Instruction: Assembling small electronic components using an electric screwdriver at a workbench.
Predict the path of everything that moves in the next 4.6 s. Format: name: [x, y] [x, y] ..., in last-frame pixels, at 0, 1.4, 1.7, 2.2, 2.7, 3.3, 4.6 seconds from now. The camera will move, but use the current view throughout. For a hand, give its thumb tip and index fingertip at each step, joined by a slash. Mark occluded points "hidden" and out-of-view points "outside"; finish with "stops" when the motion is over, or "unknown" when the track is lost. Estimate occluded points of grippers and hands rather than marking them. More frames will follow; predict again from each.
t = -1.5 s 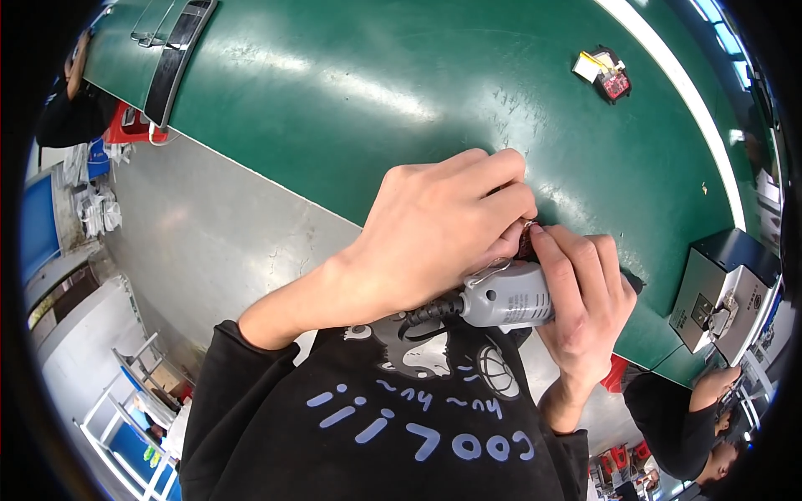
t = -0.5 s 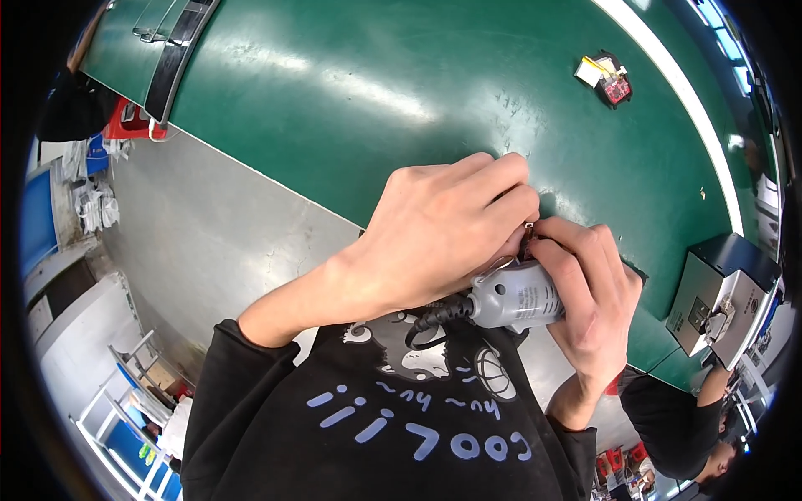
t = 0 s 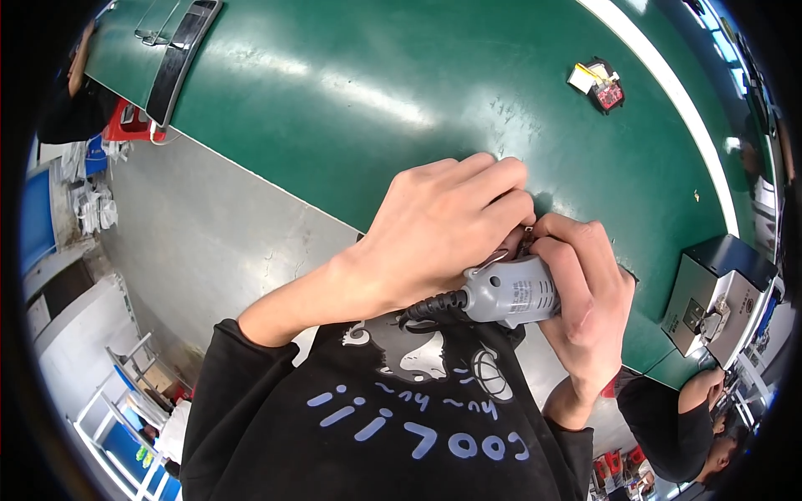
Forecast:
grey electric screwdriver: [533, 288] [531, 301] [529, 298] [519, 317] [515, 311] [511, 312] [669, 376]
black watch case with red circuit board: [525, 238] [530, 243] [526, 240] [522, 236] [516, 236] [508, 229] [521, 229]
left hand: [496, 232]/[515, 217] [507, 223]/[513, 219] [504, 221]/[512, 214] [499, 220]/[519, 213] [497, 220]/[520, 211] [480, 222]/[520, 210] [469, 226]/[520, 228]
right hand: [538, 272]/[537, 249] [534, 282]/[539, 254] [532, 280]/[539, 252] [523, 277]/[529, 270] [511, 276]/[536, 272] [528, 283]/[531, 274] [679, 439]/[698, 387]

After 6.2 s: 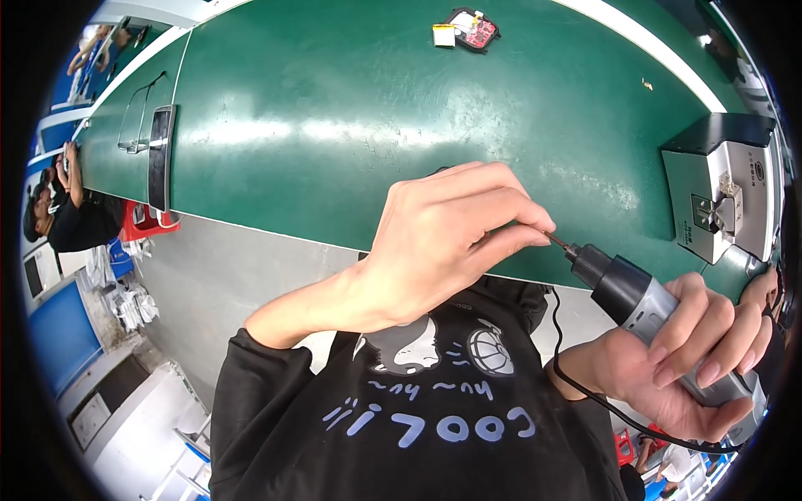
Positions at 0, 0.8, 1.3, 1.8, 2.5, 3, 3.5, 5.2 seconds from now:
grey electric screwdriver: [670, 326] [668, 320] [655, 312] [635, 277] [609, 249] [599, 240] [579, 209] [623, 175]
black watch case with red circuit board: [445, 173] [449, 191] [459, 187] [466, 185] [467, 185] [469, 185] [472, 184] [478, 179]
left hand: [527, 236]/[541, 221] [416, 215]/[451, 195] [436, 209]/[459, 188] [440, 216]/[453, 196] [439, 220]/[450, 197] [445, 214]/[456, 194] [450, 214]/[454, 201] [456, 221]/[453, 212]
right hand: [735, 419]/[742, 355] [724, 409]/[732, 350] [717, 405]/[725, 343] [728, 380]/[728, 296] [723, 347]/[706, 253] [726, 331]/[693, 238] [729, 240]/[673, 188] [781, 300]/[691, 63]

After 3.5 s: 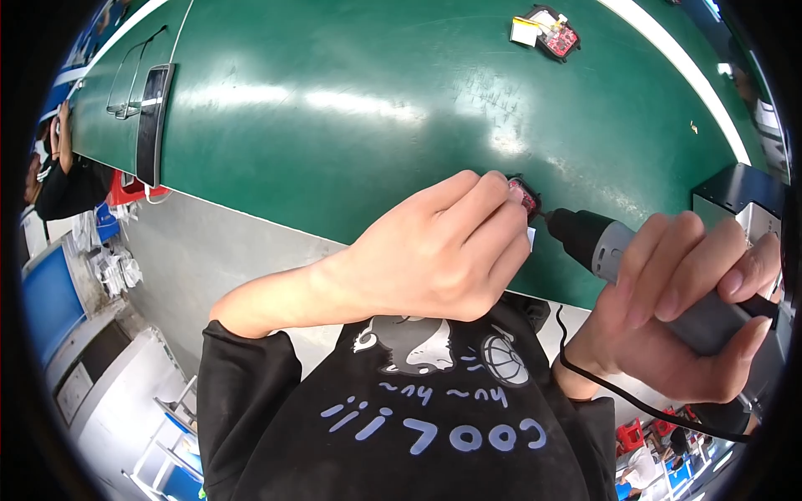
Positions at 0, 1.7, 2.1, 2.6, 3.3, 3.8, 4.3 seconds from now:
grey electric screwdriver: [654, 278] [701, 262] [684, 258] [679, 254] [762, 361] hidden hidden
black watch case with red circuit board: [519, 199] [527, 195] [528, 195] [527, 198] [506, 202] [509, 199] [537, 205]
left hand: [490, 227]/[501, 216] [496, 236]/[497, 228] [494, 236]/[501, 224] [495, 235]/[494, 228] [479, 230]/[496, 215] [488, 227]/[518, 205] [513, 235]/[549, 215]

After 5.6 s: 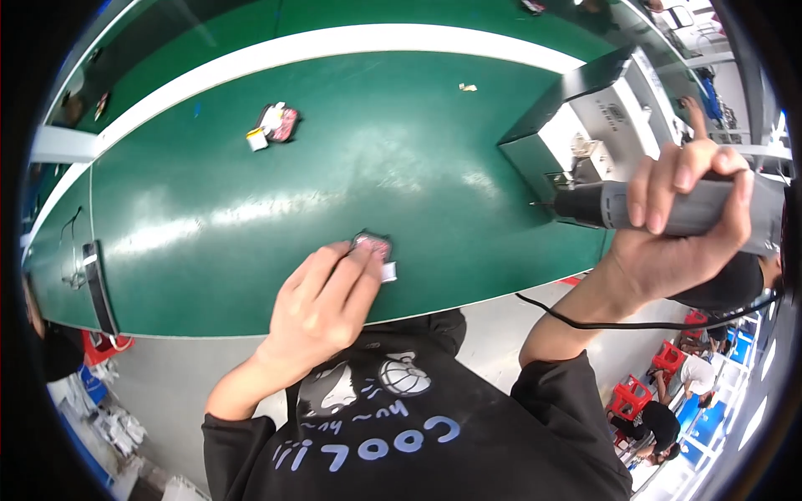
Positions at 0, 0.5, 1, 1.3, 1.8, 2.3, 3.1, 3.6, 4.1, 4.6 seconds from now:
grey electric screwdriver: [664, 208] [501, 251] [497, 254] [482, 260] [476, 285] [568, 330] [681, 422] [680, 320] [660, 286] [704, 196]
black watch case with red circuit board: [371, 249] [378, 246] [379, 245] [380, 244] [379, 246] [381, 251] [425, 149] outside stops
black watch case with red circuit board: hidden hidden hidden hidden hidden hidden [608, 30] [608, 30] [599, 23] [333, 205]
left hand: [358, 280]/[369, 257] [373, 272]/[377, 257] [373, 273]/[378, 259] [374, 275]/[380, 258] [371, 282]/[380, 257] [377, 254]/[375, 228] [387, 141]/[393, 129] [570, 22]/[574, 0] [585, 38]/[588, 27] [329, 226]/[342, 178]
right hand: [747, 196]/[721, 157] [622, 238]/[550, 190] [611, 245]/[538, 198] [589, 260]/[527, 215] [541, 310]/[510, 255] [647, 419]/[651, 358] [709, 464]/[694, 448] [697, 325]/[679, 300] [685, 285]/[670, 270] [749, 173]/[730, 154]

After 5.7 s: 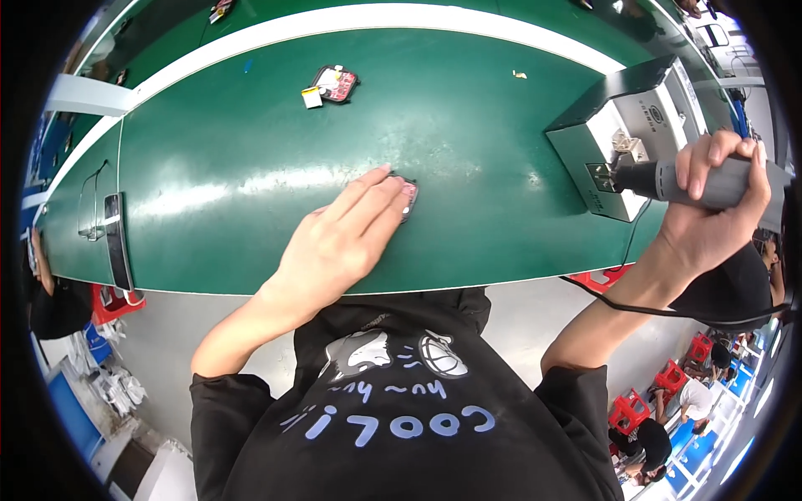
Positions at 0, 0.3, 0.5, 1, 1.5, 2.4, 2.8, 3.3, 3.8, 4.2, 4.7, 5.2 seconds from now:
grey electric screwdriver: [702, 182] [649, 219] [585, 215] [546, 196] [536, 194] [526, 202] [587, 256] [645, 339] [633, 322] [622, 292] [637, 334] [625, 300]
black watch case with red circuit board: [405, 195] [415, 195] [417, 197] [422, 197] [427, 197] [430, 201] [414, 198] outside outside hidden hidden hidden
black watch case with red circuit board: hidden hidden hidden hidden hidden hidden outside [344, 58] [401, 132] [437, 183] [429, 179] [429, 179]
left hand: [376, 223]/[405, 192] [401, 216]/[414, 200] [401, 220]/[408, 206] [406, 217]/[410, 206] [410, 221]/[412, 206] [410, 231]/[414, 211] [395, 223]/[411, 202] outside [366, 48]/[395, 25] [425, 221]/[457, 176] [505, 274]/[525, 242] [499, 261]/[517, 239]
right hand: [762, 165]/[737, 152] [747, 228]/[716, 187] [715, 218]/[662, 173] [663, 184]/[598, 139] [655, 178]/[588, 138] [608, 184]/[561, 161] [677, 303]/[656, 246] [678, 360]/[672, 338] [675, 347]/[671, 316] [673, 306]/[665, 280] [694, 372]/[685, 335] [671, 316]/[662, 290]

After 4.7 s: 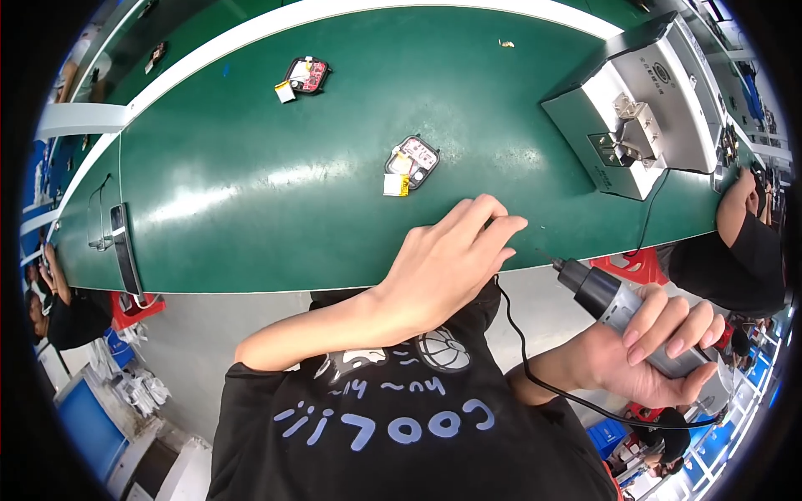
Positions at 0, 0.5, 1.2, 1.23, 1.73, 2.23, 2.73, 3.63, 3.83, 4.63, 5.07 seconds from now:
grey electric screwdriver: [652, 332] [639, 291] [635, 319] [637, 321] [641, 329] [649, 343] [652, 340] [650, 341] [650, 338] [644, 331] [627, 250]
black watch case with red circuit board: [412, 162] [412, 162] [412, 162] [412, 162] [412, 162] [412, 162] [412, 162] [412, 162] [412, 162] [431, 164] [427, 161]
left hand: [505, 262]/[526, 227] [500, 248]/[517, 223] [508, 252]/[509, 242] [507, 252]/[509, 242] [505, 260]/[513, 248] [508, 263]/[518, 259] [509, 265]/[521, 263] [510, 275]/[523, 264] [494, 280]/[509, 236] [398, 185]/[426, 159] [414, 189]/[427, 170]
right hand: [713, 378]/[706, 334] [691, 310]/[681, 280] [701, 370]/[690, 323] [703, 371]/[691, 323] [710, 379]/[697, 333] [715, 388]/[700, 347] [717, 384]/[707, 342] [716, 383]/[705, 340] [718, 380]/[707, 336] [718, 375]/[701, 335] [733, 317]/[714, 249]

